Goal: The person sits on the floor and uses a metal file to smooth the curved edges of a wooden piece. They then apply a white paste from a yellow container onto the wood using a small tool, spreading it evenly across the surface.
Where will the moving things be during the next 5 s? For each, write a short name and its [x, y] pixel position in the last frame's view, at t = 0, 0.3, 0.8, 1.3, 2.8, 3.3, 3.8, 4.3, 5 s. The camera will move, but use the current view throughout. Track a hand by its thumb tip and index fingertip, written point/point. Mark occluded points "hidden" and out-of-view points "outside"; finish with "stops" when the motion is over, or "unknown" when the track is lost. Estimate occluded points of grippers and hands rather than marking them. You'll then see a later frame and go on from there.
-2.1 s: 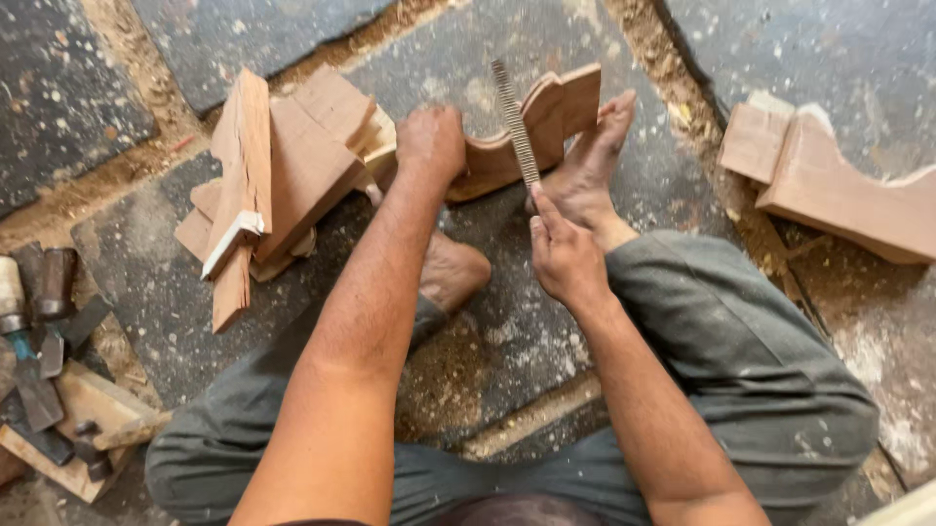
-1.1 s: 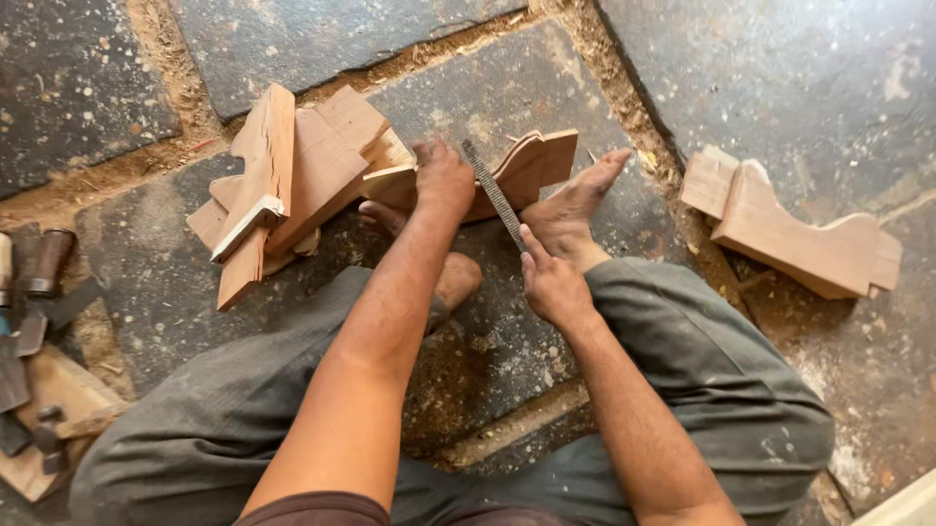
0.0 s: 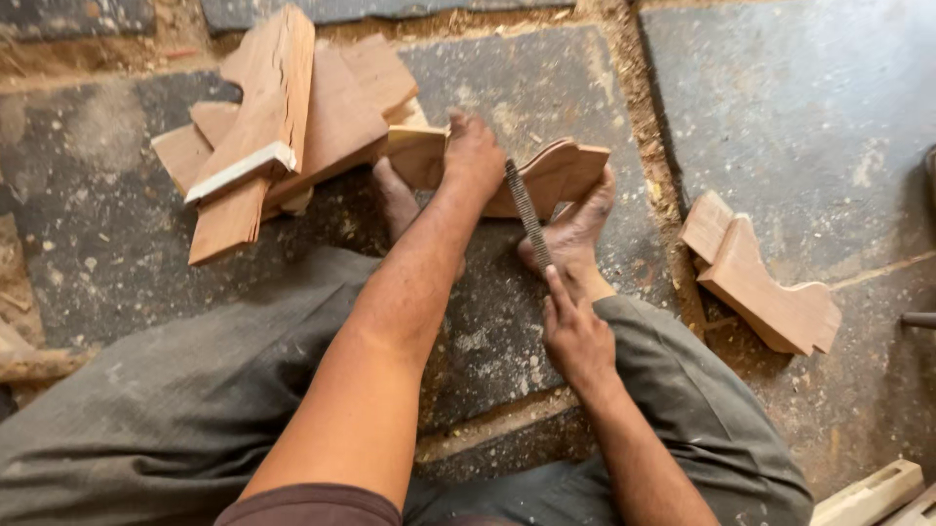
metal file: [528, 219] [531, 139] [540, 192] [561, 107] [649, 269] [546, 331] [576, 267] [582, 255] [529, 289]
curved wooden piece with yellowish end: [500, 178] [503, 200] [507, 169] [517, 151] [510, 214] [868, 266] [797, 358] stops
curved wooden piece with white tape band: [260, 124] [260, 124] [260, 124] [260, 124] [260, 124] [260, 124] [260, 124] [260, 124] [194, 92]
left hand: [493, 160]/[490, 154] [494, 159]/[491, 153] [498, 138]/[493, 130] [494, 133]/[488, 120] [479, 178]/[476, 164] [732, 215]/[706, 184] [822, 317]/[827, 289] [388, 233]/[383, 218] [188, 202]/[191, 174]
right hand: [550, 264]/[555, 232] [565, 209]/[586, 165] [563, 247]/[565, 209] [583, 200]/[578, 156] [646, 344]/[652, 310] [556, 408]/[551, 361] [567, 377]/[554, 365] [581, 341]/[588, 298] [518, 374]/[532, 333]

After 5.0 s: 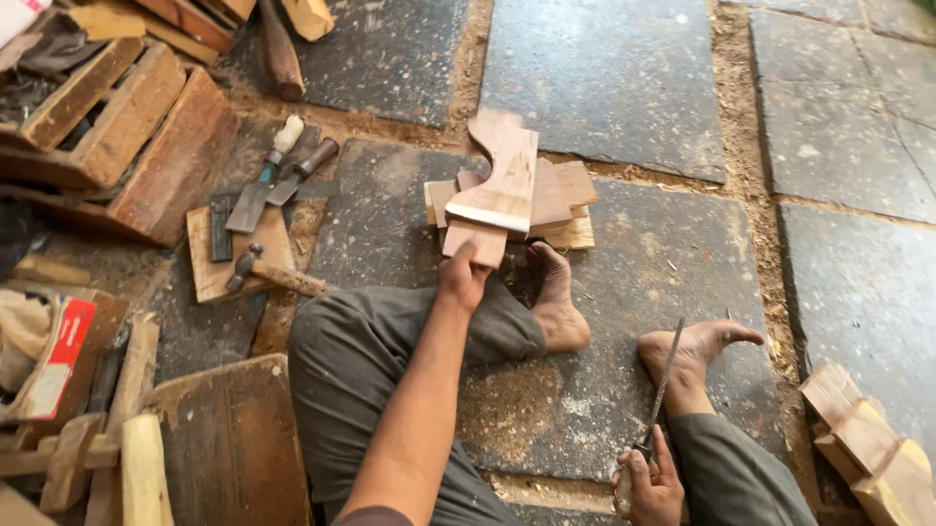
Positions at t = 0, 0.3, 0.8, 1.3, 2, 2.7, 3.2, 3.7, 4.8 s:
metal file: [664, 383] [695, 382] [716, 393] [682, 395] [680, 340] [617, 284] [603, 260] [647, 201] [630, 263]
curved wooden piece with white tape band: [500, 183] [595, 191] [668, 283] [645, 313] [645, 311] [642, 289] [642, 289] [658, 281] [649, 290]
left hand: [470, 236]/[471, 223] [535, 232]/[535, 216] [597, 271]/[596, 256] [585, 264]/[598, 257] [582, 255]/[599, 241] [583, 243]/[577, 230] [583, 240]/[581, 225] [589, 240]/[584, 226] [590, 245]/[582, 228]
right hand: [638, 452]/[658, 425] [650, 463]/[676, 434] [664, 473]/[693, 446] [640, 475]/[665, 446] [637, 409]/[669, 382] [594, 345]/[614, 323] [593, 313]/[607, 289] [612, 283]/[628, 259] [612, 313]/[628, 294]

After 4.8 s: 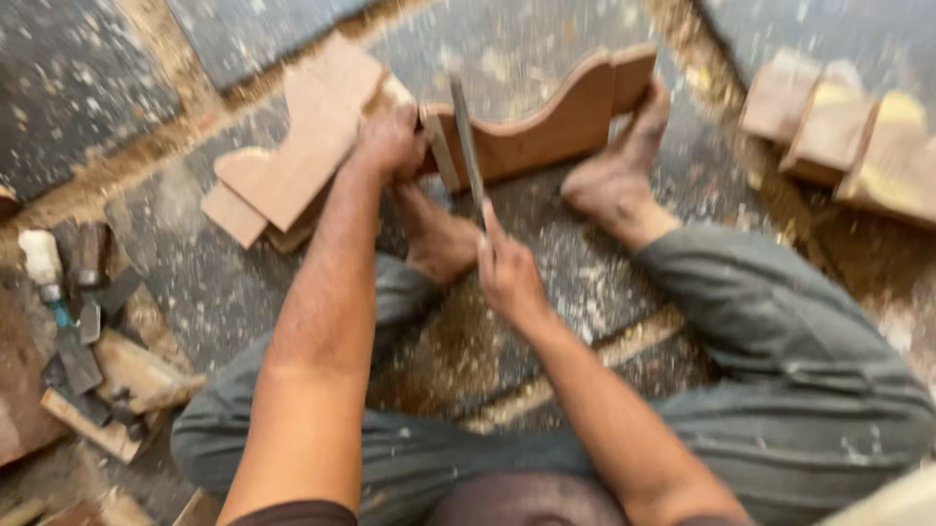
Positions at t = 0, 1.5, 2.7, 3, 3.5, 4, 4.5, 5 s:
metal file: [468, 149] [509, 70] [519, 98] [528, 98] [531, 73] [535, 191] [555, 133] [550, 82]
curved wooden piece with white tape band: [526, 140] [532, 133] [524, 141] [518, 155] [519, 159] [501, 163] [509, 163] [494, 154]
left hand: [431, 144]/[413, 127] [426, 145]/[422, 118] [438, 160]/[422, 109] [438, 165]/[426, 120] [449, 176]/[428, 136] [489, 159]/[483, 149] stops
right hand: [486, 222]/[494, 182] [500, 177]/[507, 139] [527, 210]/[533, 169] [545, 199]/[551, 160] [567, 177]/[572, 137] [569, 235]/[560, 195] [607, 206]/[588, 173] [593, 187]/[591, 146]

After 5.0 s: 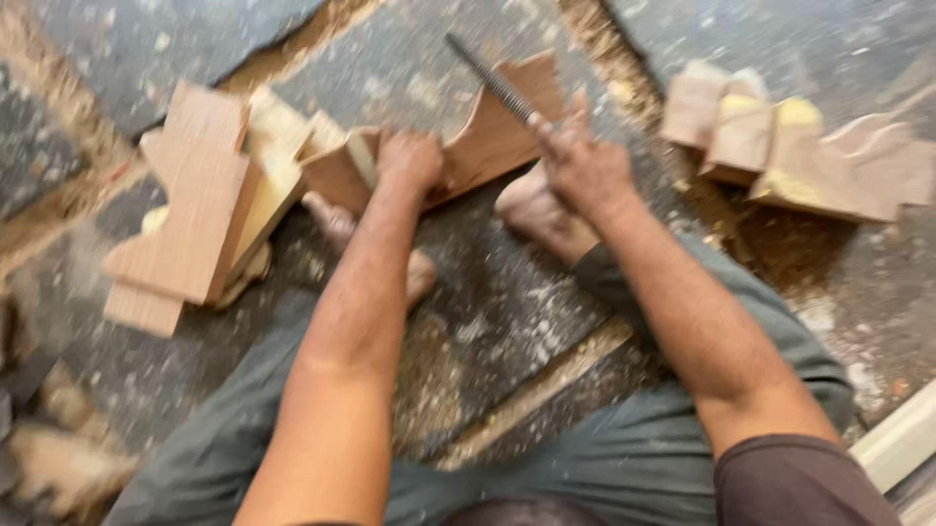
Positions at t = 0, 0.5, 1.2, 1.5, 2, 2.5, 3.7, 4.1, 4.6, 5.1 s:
metal file: [497, 86] [515, 112] [518, 41] [518, 127] [674, 223] [880, 336] hidden hidden hidden hidden
curved wooden piece with white tape band: [450, 158] [454, 184] [457, 153] [459, 164] [471, 194] [477, 233] [435, 136] [395, 170] [395, 170] [397, 138]
left hand: [444, 166]/[437, 156] [450, 175]/[437, 153] [449, 172]/[436, 152] [442, 177]/[434, 156] [449, 176]/[448, 153] [424, 234]/[410, 189] [355, 165]/[351, 174] [393, 243]/[396, 243] [428, 285]/[426, 280] [424, 199]/[425, 169]
right hand: [547, 182]/[542, 144] [553, 196]/[551, 159] [541, 132]/[544, 93] [539, 196]/[540, 155] [650, 316]/[659, 281] [757, 466]/[778, 411] [755, 363]/[760, 355] [620, 293]/[623, 275] [451, 312]/[451, 300] [447, 205]/[462, 196]

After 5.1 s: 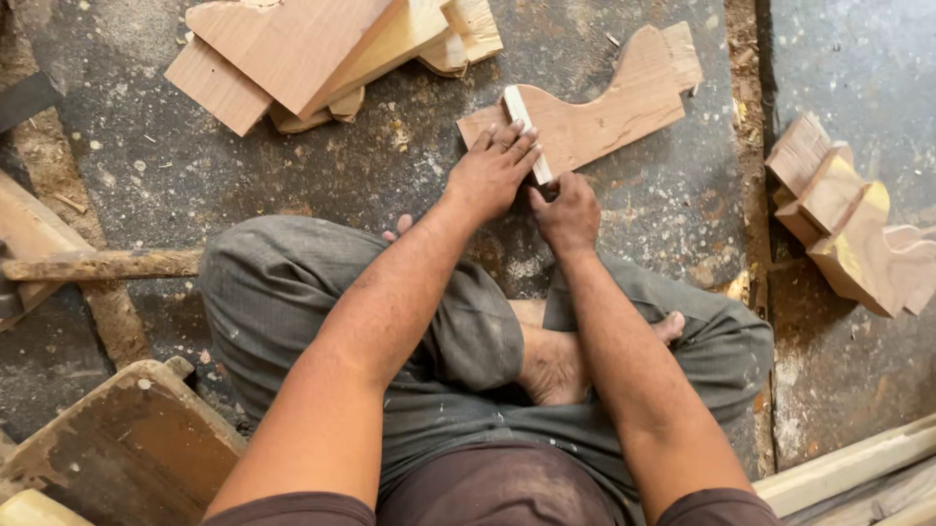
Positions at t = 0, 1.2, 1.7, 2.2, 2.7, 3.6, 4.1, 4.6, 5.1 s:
curved wooden piece with white tape band: [585, 124] [584, 126] [579, 119] [578, 116] [635, 120] [667, 148] [667, 161] [655, 165] [652, 159]
left hand: [520, 173]/[538, 140] [502, 181]/[534, 151] [497, 183]/[537, 150] [512, 163]/[522, 132] [539, 206]/[532, 191] [512, 194]/[508, 189] [522, 202]/[513, 200] [518, 199]/[510, 194] [520, 199]/[511, 190]
right hand: [534, 189]/[556, 189] [542, 189]/[549, 189] [558, 158]/[569, 162] [561, 187]/[558, 182] [558, 144]/[545, 138] [541, 140]/[531, 133] [544, 140]/[532, 135] [537, 141]/[528, 135] [536, 140]/[527, 135]

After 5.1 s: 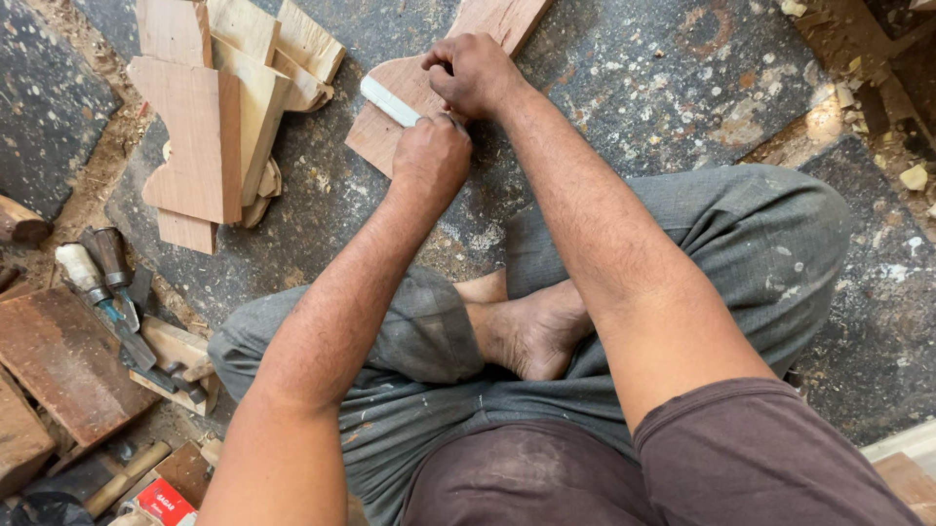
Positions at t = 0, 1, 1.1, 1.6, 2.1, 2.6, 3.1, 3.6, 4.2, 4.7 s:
curved wooden piece with white tape band: [459, 56] [471, 51] [474, 35] [442, 14] [444, 29] [445, 6] outside outside outside outside
left hand: [451, 147]/[443, 141] [360, 105]/[368, 113] [364, 112]/[372, 111] [417, 111]/[386, 83] [439, 116]/[416, 71] [442, 107]/[436, 87] [397, 44]/[398, 44] [389, 31]/[393, 25] [389, 38]/[393, 30] [393, 35]/[399, 31]
right hand: [438, 71]/[434, 68] [449, 61]/[442, 58] [454, 53]/[446, 51] [394, 59]/[394, 56] [398, 43]/[391, 44] [405, 33]/[411, 15] [390, 30]/[400, 16] [387, 30]/[394, 17] [395, 44]/[402, 43] [434, 49]/[437, 46]

